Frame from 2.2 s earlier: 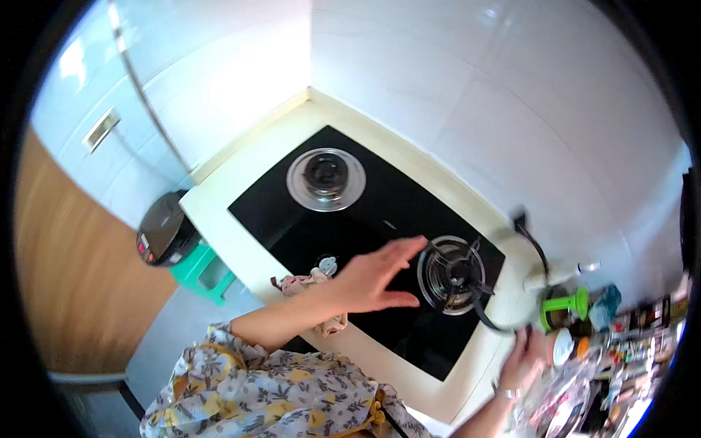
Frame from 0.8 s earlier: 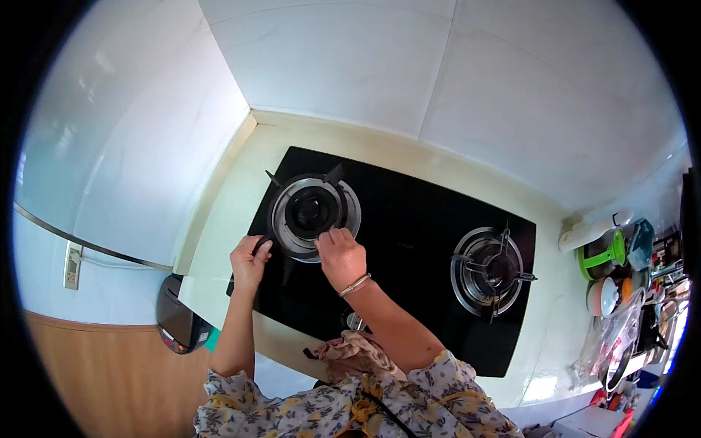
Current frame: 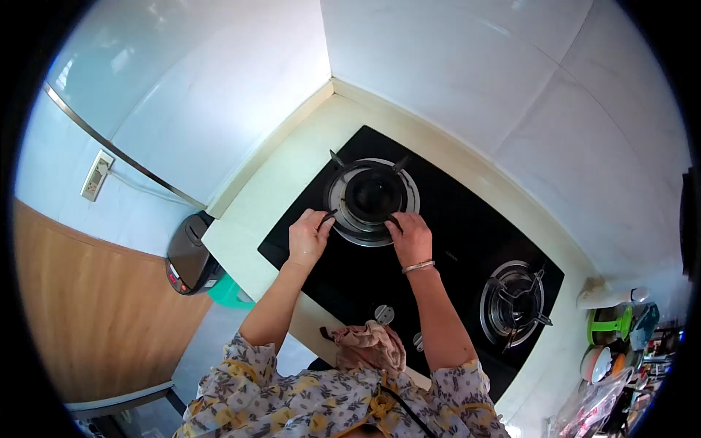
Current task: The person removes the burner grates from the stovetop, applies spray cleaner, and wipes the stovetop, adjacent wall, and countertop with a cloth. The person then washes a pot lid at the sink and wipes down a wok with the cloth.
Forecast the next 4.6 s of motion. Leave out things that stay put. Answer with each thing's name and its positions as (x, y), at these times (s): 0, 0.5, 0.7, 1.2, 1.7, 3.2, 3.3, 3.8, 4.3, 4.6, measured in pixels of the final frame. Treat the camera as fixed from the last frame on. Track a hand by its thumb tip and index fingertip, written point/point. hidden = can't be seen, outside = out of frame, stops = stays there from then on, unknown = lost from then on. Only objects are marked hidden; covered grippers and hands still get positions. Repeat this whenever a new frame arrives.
pink and beige cloth: (368, 347) (368, 347) (368, 347) (368, 347) (368, 347) (368, 347) (368, 347) (356, 344) (354, 353) (328, 280)
left hand: (332, 220)/(328, 218) (336, 223)/(332, 217) (349, 233)/(345, 222) (353, 223)/(347, 203) (321, 210)/(320, 203) (328, 211)/(325, 205) (328, 212)/(326, 203) (347, 345)/(349, 322) (328, 360)/(336, 350) (272, 299)/(256, 273)
right hand: (388, 223)/(397, 214) (407, 233)/(413, 226) (418, 218)/(422, 210) (415, 202)/(427, 197) (386, 237)/(391, 229) (399, 235)/(399, 233) (398, 235)/(399, 233) (372, 356)/(371, 344) (381, 351)/(376, 347) (370, 298)/(360, 282)

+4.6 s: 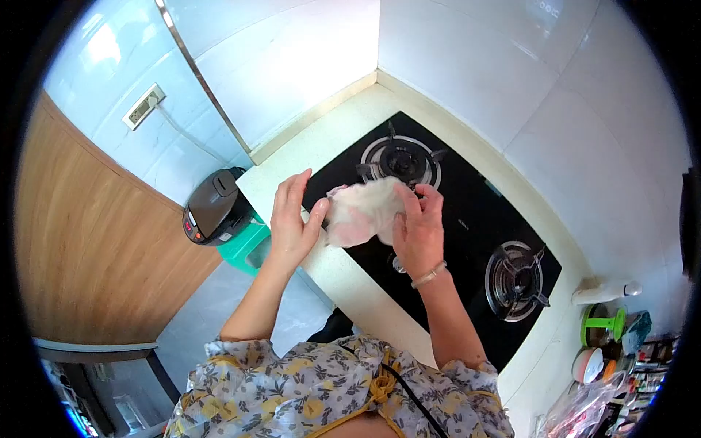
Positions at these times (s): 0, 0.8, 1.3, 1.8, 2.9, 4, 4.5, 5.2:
pink and beige cloth: (364, 211) (323, 172) (341, 129) (286, 189) (365, 261) (311, 190) (306, 212) (285, 205)
left hand: (322, 203)/(315, 176) (306, 190)/(303, 171) (318, 144)/(317, 128) (273, 219)/(268, 198) (356, 288)/(346, 261) (288, 222)/(281, 198) (287, 245)/(280, 226) (290, 214)/(295, 200)
right hand: (405, 216)/(400, 197) (308, 174)/(305, 164) (319, 134)/(322, 122) (274, 210)/(270, 194) (356, 287)/(354, 264) (285, 215)/(286, 192) (294, 246)/(289, 226) (246, 200)/(250, 188)

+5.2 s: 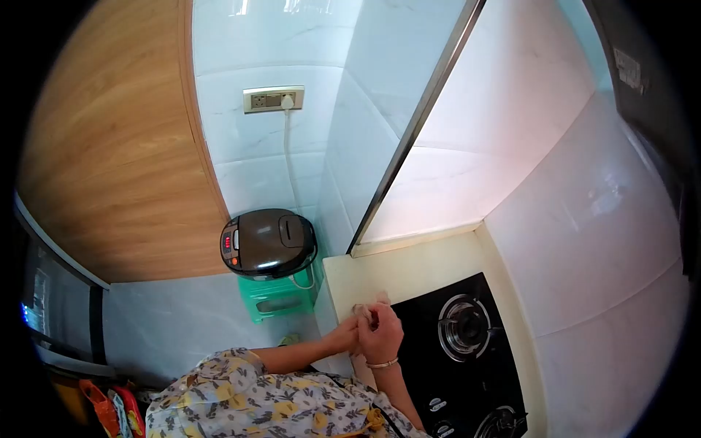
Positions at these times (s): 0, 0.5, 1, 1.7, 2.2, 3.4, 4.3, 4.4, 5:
pink and beige cloth: (368, 318) (367, 195) (424, 75) outside outside (365, 101) (347, 133) (338, 151) (345, 240)
left hand: (375, 333)/(384, 322) (382, 221)/(379, 193) (440, 108)/(423, 62) (485, 11)/outside (442, 39)/outside (376, 106)/(379, 94) (364, 153)/(351, 122) (355, 169)/(342, 140) (342, 224)/(338, 217)
right hand: (360, 316)/(370, 307) (383, 262)/(403, 235) (409, 177)/(427, 157) outside (421, 7)/outside (409, 21)/(404, 10) (407, 55)/(414, 48) (390, 46)/(401, 43) (386, 43)/(396, 40)

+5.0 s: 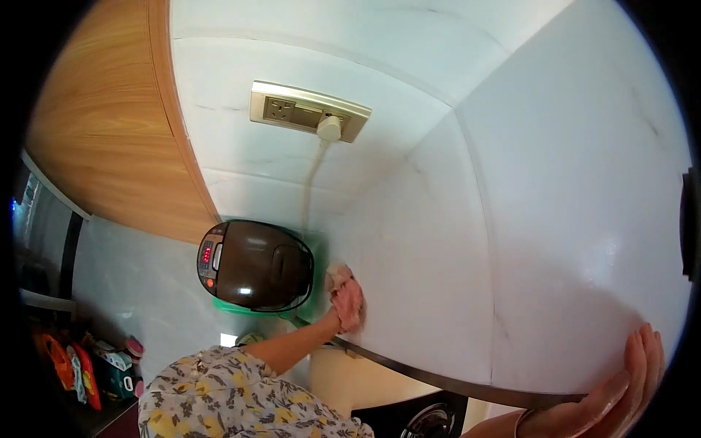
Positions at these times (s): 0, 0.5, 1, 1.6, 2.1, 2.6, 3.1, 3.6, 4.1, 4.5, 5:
pink and beige cloth: (345, 296) (347, 226) (341, 223) (330, 235) (381, 308) (357, 246) (321, 309) (358, 324) (413, 281) (573, 230) (435, 348)
left hand: (349, 277)/(346, 264) (357, 234)/(354, 223) (339, 245)/(340, 231) (335, 251)/(335, 243) (398, 312)/(403, 290) (392, 259)/(384, 223) (329, 290)/(331, 299) (362, 317)/(355, 299) (428, 320)/(434, 271) (562, 305)/(602, 209) (433, 382)/(455, 359)

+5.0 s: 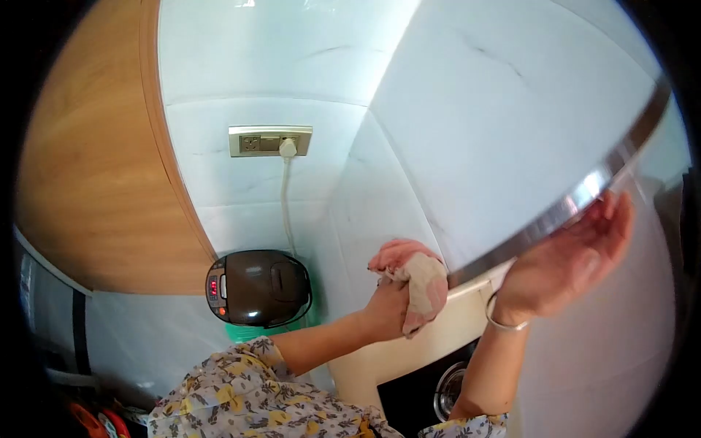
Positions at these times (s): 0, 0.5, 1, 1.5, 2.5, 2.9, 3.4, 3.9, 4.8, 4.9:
pink and beige cloth: (414, 280) (363, 372) (425, 331) (386, 346) (389, 432) outside outside outside outside outside
left hand: (426, 313)/(434, 283) (361, 387)/(376, 371) (415, 357)/(429, 343) (370, 376)/(381, 357) outside/(385, 437) outside outside outside outside outside
right hand: (591, 255)/(620, 199) (420, 376)/(427, 361) (419, 362)/(429, 350) (379, 373)/(391, 358) outside outside outside outside outside outside

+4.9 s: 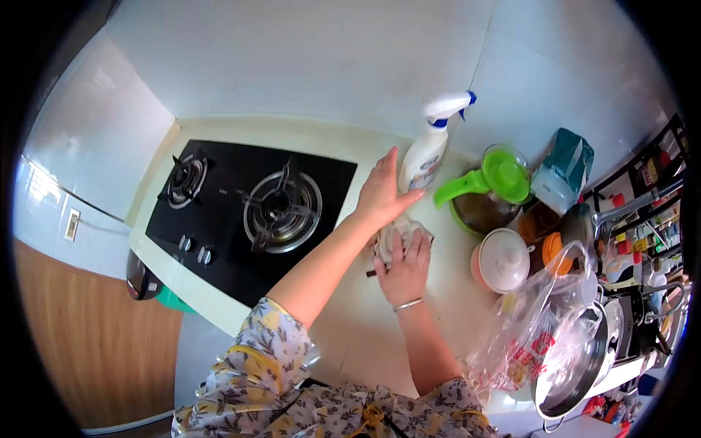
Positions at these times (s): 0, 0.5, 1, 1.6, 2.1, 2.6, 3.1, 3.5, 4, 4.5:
pink and beige cloth: (401, 238) (386, 195) (410, 175) (454, 27) (433, 141) (392, 138) (373, 119) (386, 164) (397, 286) (403, 320)
white spray bottle with blue nozzle: (428, 149) (396, 119) (309, 240) (308, 287) (310, 296) (332, 274) (336, 269) (340, 280) (285, 313) (282, 300)
left hand: (420, 195)/(395, 148) (410, 142)/(388, 122) (325, 256)/(312, 237) (334, 295)/(321, 270) (330, 304)/(317, 276) (328, 294)/(312, 261) (329, 290)/(312, 256) (330, 303)/(314, 271) (313, 325)/(294, 297) (304, 322)/(294, 292)
right hand: (383, 257)/(402, 232) (373, 198)/(383, 177) (408, 194)/(417, 177) (451, 51)/(455, 27) (423, 145)/(434, 145) (401, 125)/(397, 121) (382, 126)/(374, 118) (389, 180)/(385, 164) (400, 291)/(398, 278) (403, 335)/(402, 319)

